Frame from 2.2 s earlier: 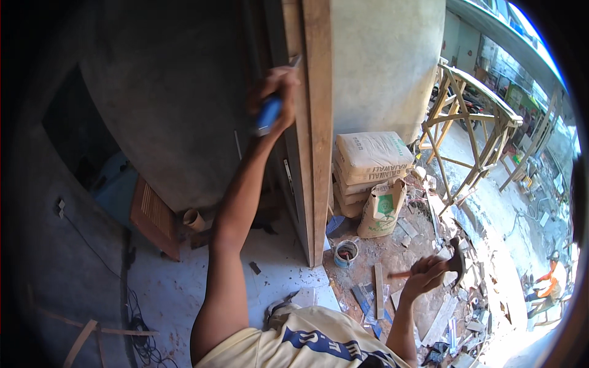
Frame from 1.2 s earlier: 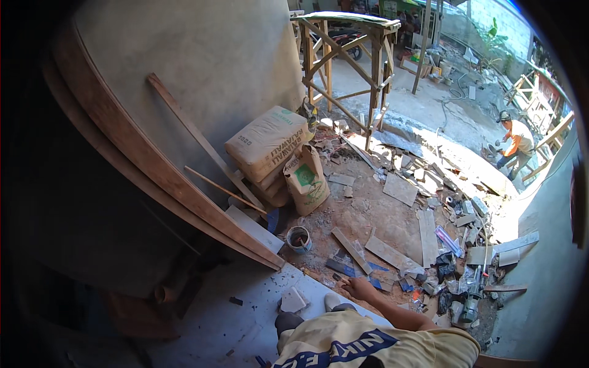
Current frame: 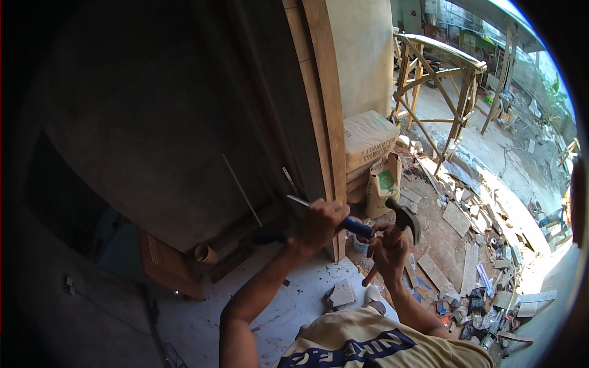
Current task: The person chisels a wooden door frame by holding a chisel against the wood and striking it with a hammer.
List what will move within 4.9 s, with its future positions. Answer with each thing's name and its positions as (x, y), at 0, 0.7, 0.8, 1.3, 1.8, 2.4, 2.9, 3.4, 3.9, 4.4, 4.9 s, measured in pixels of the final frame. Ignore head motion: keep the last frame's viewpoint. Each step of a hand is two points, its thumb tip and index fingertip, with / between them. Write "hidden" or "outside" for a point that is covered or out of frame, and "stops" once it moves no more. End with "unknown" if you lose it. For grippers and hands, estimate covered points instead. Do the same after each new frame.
blue-handled chisel: (337, 219) outside outside outside outside outside outside outside outside outside outside
claw hammer with wooden handle: (395, 236) (381, 222) (388, 217) (402, 204) (396, 208) (397, 209) (401, 166) (463, 63) (461, 54) (469, 89) (442, 125)
left hand: (348, 218)/(340, 216) outside outside outside outside (247, 2)/(309, 3) (287, 0)/(311, 3) outside outside outside/(296, 8) outside
right hand: (369, 238)/(375, 234) (368, 223)/(373, 230) (375, 220)/(381, 228) (392, 202)/(398, 212) (387, 208)/(390, 216) (387, 207)/(390, 216) (403, 157)/(394, 176) (488, 48)/(432, 45) (485, 40)/(443, 49) (483, 94)/(452, 97) (452, 119)/(429, 133)

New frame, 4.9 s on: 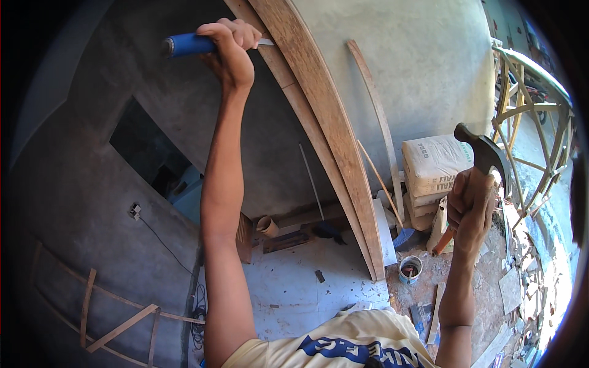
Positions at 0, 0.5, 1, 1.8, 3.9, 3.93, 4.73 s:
blue-handled chisel: (210, 42) (218, 45) (222, 45) (283, 31) (227, 69) (227, 69) (248, 54)
claw hammer with wooden handle: (477, 179) (470, 180) (467, 181) (445, 103) (463, 180) (463, 180) (415, 151)
left hand: (191, 25)/(233, 38) (203, 31)/(242, 40) (211, 35)/(243, 41) (257, 4)/(258, 30) (221, 44)/(247, 60) (221, 44)/(247, 61) (257, 23)/(269, 47)
right hand: (493, 173)/(458, 186) (483, 175)/(452, 186) (478, 176)/(450, 186) (459, 109)/(399, 103) (477, 176)/(446, 191) (477, 176)/(446, 191) (427, 148)/(400, 176)

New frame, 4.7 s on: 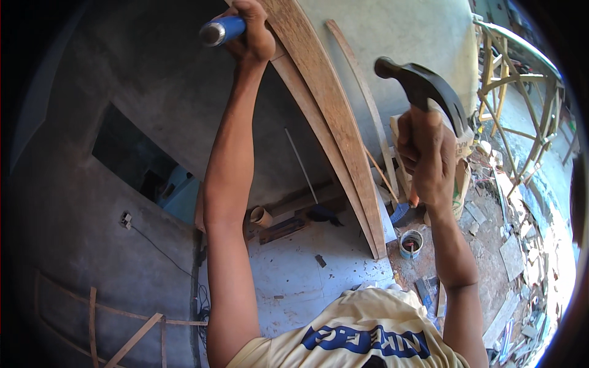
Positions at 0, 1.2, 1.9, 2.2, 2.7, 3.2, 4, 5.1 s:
blue-handled chisel: (233, 27) (241, 15) (282, 12) (280, 10) (225, 64) (216, 46) (218, 47) (229, 42)
claw hammer with wooden handle: (423, 115) (412, 117) (435, 68) (467, 114) (460, 158) (456, 175) (454, 177) (447, 177)
left hand: outside/(255, 20) outside/(245, 12) outside/(289, 11) outside/(291, 11) (228, 46)/(246, 52) (202, 20)/(236, 35) (206, 19)/(239, 35) (238, 6)/(250, 31)
right hand: (437, 110)/(409, 143) (427, 116)/(393, 138) (373, 60)/(351, 67) (458, 122)/(409, 122) (473, 154)/(445, 166) (462, 167)/(444, 182) (460, 168)/(442, 184) (455, 170)/(435, 184)

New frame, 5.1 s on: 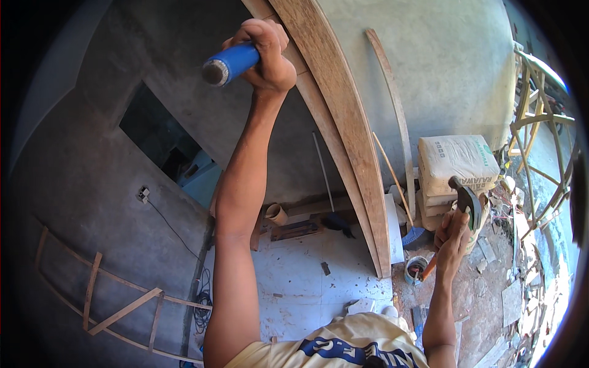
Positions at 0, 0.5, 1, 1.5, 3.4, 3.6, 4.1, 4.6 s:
blue-handled chisel: (245, 56) (291, 34) (317, 30) (298, 104) (249, 74) (262, 70) (297, 51) (323, 43)
claw hammer with wooden handle: (459, 220) (442, 173) (445, 151) (468, 227) (455, 219) (448, 217) (430, 199) (361, 124)
left hand: (253, 19)/(270, 44) (309, 7)/(299, 33) (336, 4)/(316, 35) (329, 92)/(304, 82) (238, 53)/(268, 60) (273, 38)/(284, 58) (315, 21)/(307, 44) (352, 22)/(322, 48)
right hand: (469, 214)/(446, 224) (454, 178)/(417, 187) (354, 142)/(363, 154) (488, 241)/(441, 227) (465, 215)/(439, 221) (460, 213)/(433, 220) (428, 197)/(409, 200) (368, 151)/(374, 155)

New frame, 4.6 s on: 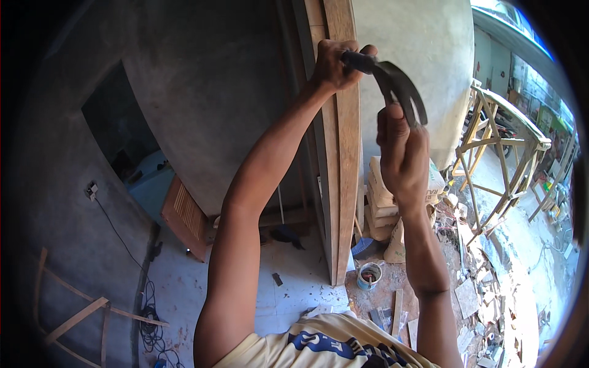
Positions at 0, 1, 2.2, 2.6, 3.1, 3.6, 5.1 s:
blue-handled chisel: (350, 58) (288, 67) (298, 65) (302, 70) (321, 74) (350, 72) (297, 77)
claw hammer with wooden handle: (394, 109) (427, 208) (426, 211) (422, 204) (416, 195) (402, 136) (411, 218)
left hand: (377, 51)/(346, 62) (288, 52)/(303, 64) (303, 47)/(310, 62) (318, 51)/(315, 67) (343, 55)/(333, 65) (366, 57)/(349, 67) (310, 56)/(307, 75)
right hand: (401, 122)/(395, 130) (435, 205)/(412, 212) (435, 204)/(414, 212) unknown

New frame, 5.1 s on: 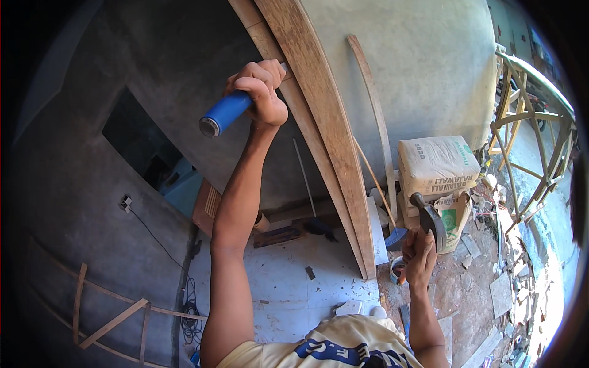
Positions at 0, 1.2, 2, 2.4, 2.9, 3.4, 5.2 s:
blue-handled chisel: (241, 99) (246, 103) (282, 88) (321, 78) (326, 73) (285, 134) (250, 117)
claw hammer with wooden handle: (422, 235) (421, 235) (410, 229) (431, 251) (417, 193) (436, 248) (438, 239)
left hand: (241, 73)/(262, 87) (240, 80)/(266, 86) (294, 57)/(296, 73) (335, 50)/(313, 75) (344, 53)/(320, 73) (307, 110)/(296, 116) (240, 105)/(268, 102)
right hand: (431, 233)/(410, 239) (425, 231)/(407, 245) (408, 227)/(392, 229) (408, 281)/(388, 226) (397, 203)/(385, 198) (446, 244)/(423, 243) (447, 233)/(425, 242)

